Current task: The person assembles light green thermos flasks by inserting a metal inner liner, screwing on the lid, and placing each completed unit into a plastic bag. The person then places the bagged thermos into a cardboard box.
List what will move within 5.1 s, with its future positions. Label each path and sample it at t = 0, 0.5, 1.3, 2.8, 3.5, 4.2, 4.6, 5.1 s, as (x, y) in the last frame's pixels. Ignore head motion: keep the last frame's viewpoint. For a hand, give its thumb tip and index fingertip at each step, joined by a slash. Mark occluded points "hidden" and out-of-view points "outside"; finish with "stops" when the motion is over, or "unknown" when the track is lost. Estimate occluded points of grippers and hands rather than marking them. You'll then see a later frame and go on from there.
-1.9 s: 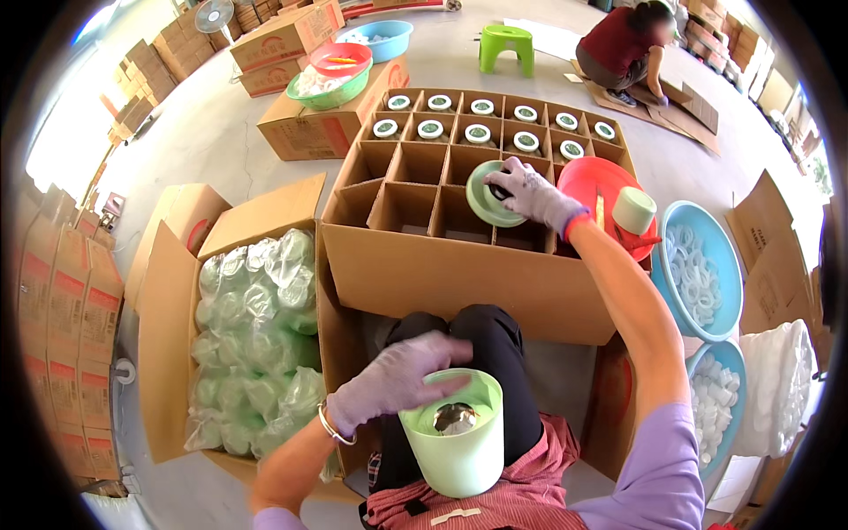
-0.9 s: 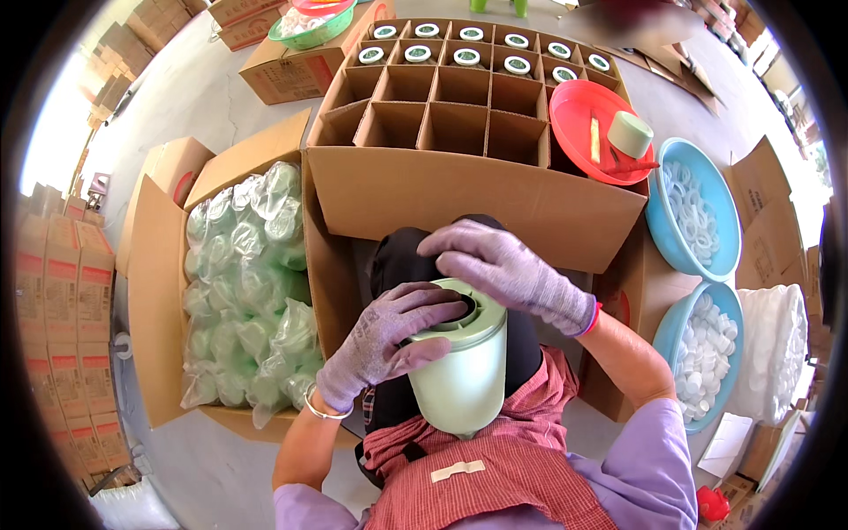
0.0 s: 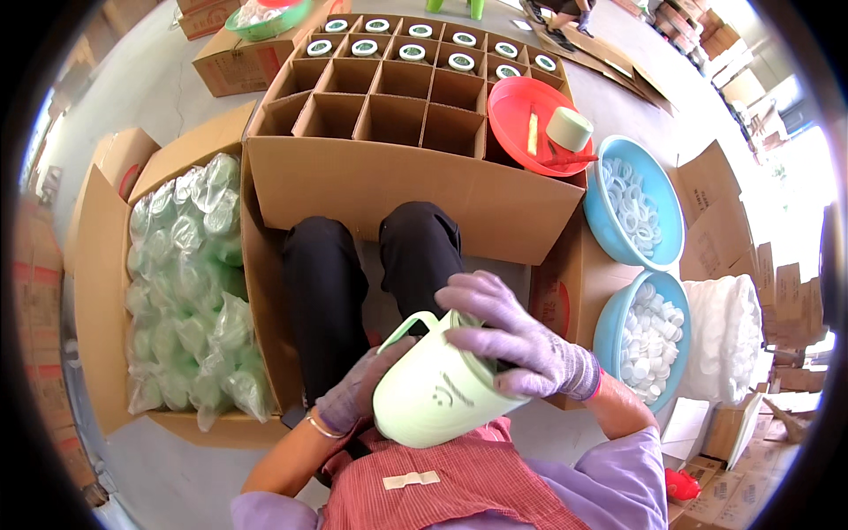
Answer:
light green thermos body: (437, 391) (484, 300) (474, 287) (339, 272) (328, 273) (390, 365) (372, 353) (313, 263)
green base cap with black center: (490, 351) (505, 279) (510, 280) (372, 240) (377, 260) (389, 310) (349, 292) hidden
red pronged wrench: (566, 158) (566, 158) (566, 158) (553, 152) (438, 236) (454, 156) (510, 123) (520, 131)
left hand: (415, 352)/(429, 346) (381, 267)/(386, 241) (394, 241)/(398, 245) (283, 258)/(286, 232) (312, 214)/(323, 230) (337, 364)/(345, 309) (308, 347)/(321, 314) (268, 310)/(289, 290)
right hand: (501, 395)/(451, 331) (497, 262)/(486, 214) (519, 235)/(482, 211) (549, 155)/(545, 142) (434, 264)/(418, 257) (440, 205)/(446, 191) (514, 120)/(519, 116) (631, 288)/(641, 280)

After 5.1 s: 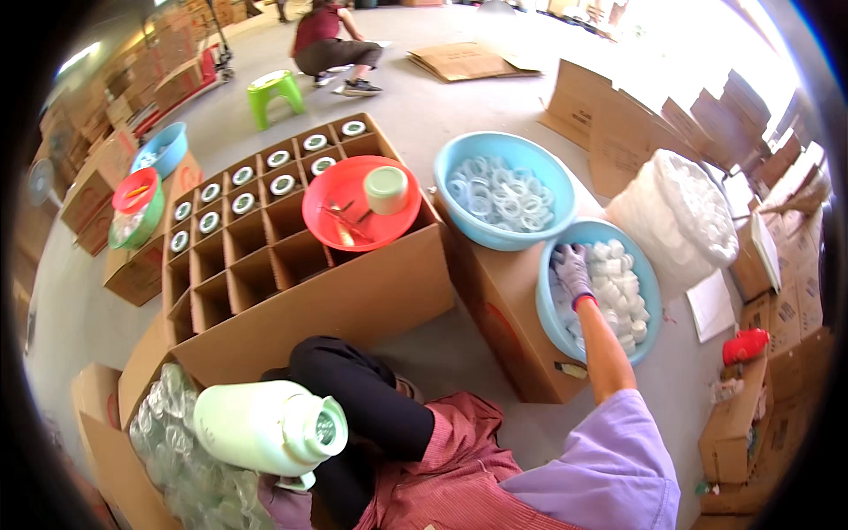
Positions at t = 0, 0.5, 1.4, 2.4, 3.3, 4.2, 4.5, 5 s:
light green thermos body: (265, 427) (270, 398) (274, 406) (263, 388) (234, 379) (365, 477) stops
white plastic stopper: hidden (402, 337) (314, 385) hidden hidden hidden hidden hidden
light green cup lid: (386, 189) (386, 189) (386, 189) (386, 189) (274, 368) (295, 439) stops
clear plastic bag: hidden hidden hidden hidden hidden (205, 473) (197, 474) (160, 403)
left hand: (260, 475)/(266, 453) (270, 456)/(277, 437) (291, 458)/(291, 447) (282, 440)/(284, 426) (259, 431)/(261, 418) (218, 474)/(204, 481) (193, 479)/(196, 481) (94, 398)/(97, 368)
right hand: (552, 257)/(557, 243) (408, 335)/(405, 294) (313, 414)/(304, 378) (311, 340)/(288, 314) (320, 406)/(270, 342) (291, 428)/(280, 422) (278, 395)/(263, 391) (224, 431)/(192, 398)

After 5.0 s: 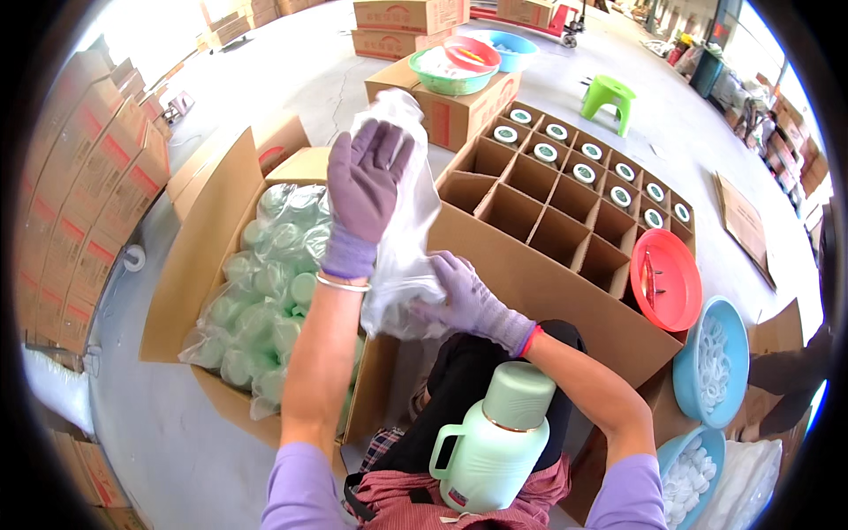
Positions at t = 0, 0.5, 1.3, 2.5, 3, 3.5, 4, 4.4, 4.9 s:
clear plastic bag: (401, 225) (495, 308) (486, 429) hidden hidden hidden hidden hidden hidden
light green thermos body: (309, 291) (309, 291) (309, 291) (317, 298) (287, 270) (539, 463) (583, 448) (670, 412) (623, 351)
light green cup lid: hidden (307, 291) (307, 291) (307, 287) (241, 255) (516, 389) (687, 285) (691, 299) (691, 299)
yellow-handled knife: (649, 285) (649, 285) (649, 285) (649, 285) (649, 285) (649, 285) (649, 285) (649, 285) (655, 267)
left hand: (337, 141)/(369, 128) (454, 331)/(468, 308) (433, 441)/(437, 409) (325, 297)/(292, 283) (264, 288)/(222, 234) (437, 342)/(506, 332) (513, 435)/(520, 390) (516, 440)/(536, 352) (513, 400)/(543, 308)
right hand: (425, 308)/(430, 255) (571, 323)/(579, 294) (513, 516)/(507, 509) (466, 339)/(461, 328) (433, 336)/(429, 290) (473, 415)/(507, 359) (672, 286)/(679, 273) (649, 278)/(649, 278) (633, 256)/(640, 250)

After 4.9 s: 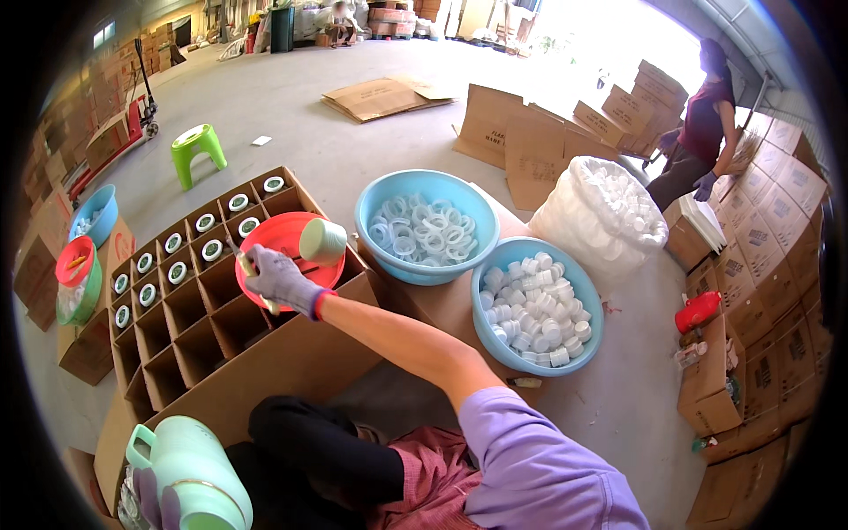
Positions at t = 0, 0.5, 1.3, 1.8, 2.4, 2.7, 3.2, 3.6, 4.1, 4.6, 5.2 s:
light green thermos body: (196, 477) (207, 484) (179, 481) (181, 479) (188, 485) (195, 490) (201, 491) (195, 482) (173, 453) (282, 503) (329, 524)
yellow-handled knife: (256, 278) (267, 412) (279, 460) (275, 464) (280, 468) (287, 487) (338, 517) outside (272, 269) stops
green base cap with black center: hidden hidden hidden hidden hidden hidden hidden hidden (197, 379) (257, 477) (289, 501)
left hand: outside/(177, 481) (257, 500)/(207, 471) (255, 486)/(202, 457) (262, 484)/(220, 456) (266, 483)/(237, 472) (264, 488)/(228, 487) (265, 494)/(232, 501) (267, 488)/(213, 505) outside/(149, 514) (242, 525)/(246, 494) (238, 500)/(251, 469)
right hand: (245, 286)/(249, 271) (277, 430)/(255, 403) (295, 465)/(277, 455) (286, 471)/(267, 454) (289, 473)/(292, 466) (284, 492)/(308, 501) (285, 522)/outside (273, 517)/outside (266, 286)/(265, 272) (291, 504)/(271, 488) outside/(301, 527)

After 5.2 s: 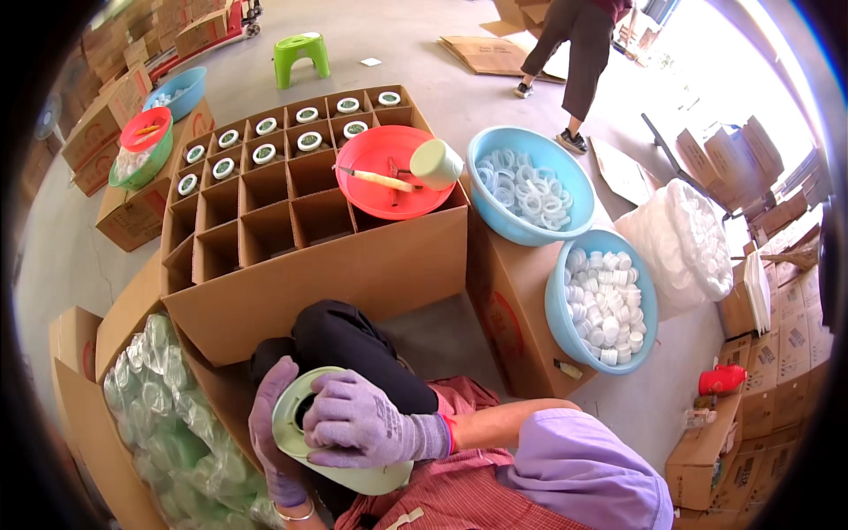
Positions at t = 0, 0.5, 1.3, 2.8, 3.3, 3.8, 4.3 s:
light green thermos body: (355, 450) (347, 439) (347, 439) (302, 382) (289, 360) (307, 400) (349, 449)
green base cap with black center: (315, 413) (316, 403) (219, 331) (296, 217) stops
shiny silver inner liner: (355, 129) (355, 129) (355, 129) (355, 129) (363, 132) (251, 223) (262, 365)
left hand: (257, 398)/(284, 368) (233, 445)/(240, 408) (207, 402)/(231, 329) (318, 380)/(327, 351) (310, 364)/(321, 339) (206, 275)/(246, 248) (217, 364)/(225, 321)
right hand: (318, 458)/(321, 445) (370, 382)/(357, 355) (268, 391)/(226, 325) (372, 137)/(383, 140) (357, 133)/(361, 123) (271, 237)/(243, 150) (352, 395)/(316, 349)

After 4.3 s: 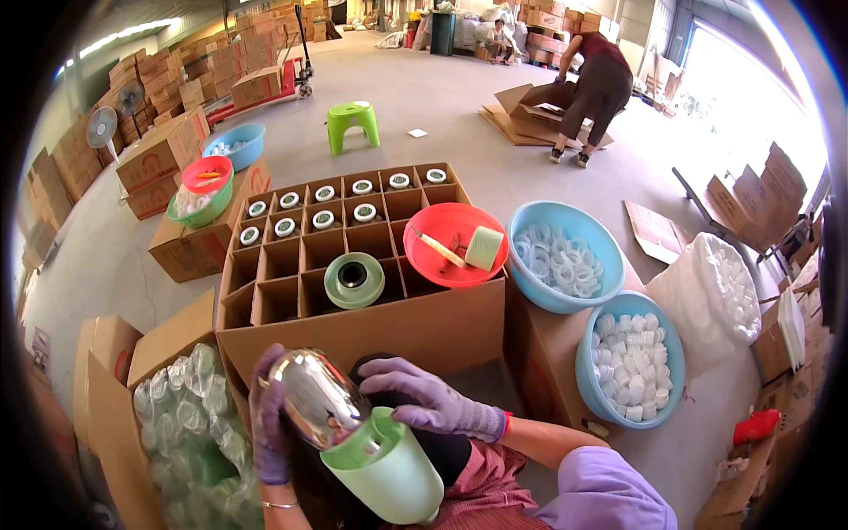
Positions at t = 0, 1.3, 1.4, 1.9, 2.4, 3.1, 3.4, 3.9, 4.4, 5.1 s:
light green thermos body: (387, 470) (328, 502) (323, 494) (331, 448) (368, 471) (379, 478) (382, 484) (421, 478) (425, 482) (442, 481)
green base cap with black center: (354, 280) (354, 280) (354, 280) (354, 280) (321, 292) (349, 435) (352, 444) (423, 438) (428, 429) (458, 432)
shiny silver inner liner: (318, 397) (337, 496) (334, 489) (289, 428) (361, 456) hidden hidden hidden hidden hidden
left hand: (278, 391)/(286, 358) (317, 507)/(314, 489) (312, 503)/(312, 485) (311, 439)/(300, 411) (285, 370)/(291, 351) (355, 468)/(351, 429) (365, 477)/(356, 439) (362, 460)/(358, 439) (379, 476)/(387, 461) (418, 485)/(415, 464)
right hand: (396, 429)/(368, 390) (359, 527)/(295, 464) (353, 523)/(293, 455) (431, 465)/(410, 448) (338, 303)/(311, 277) (367, 374)/(358, 368) (344, 423)/(334, 412) (440, 438)/(454, 417) (494, 458)/(491, 424) (476, 462)/(412, 414)

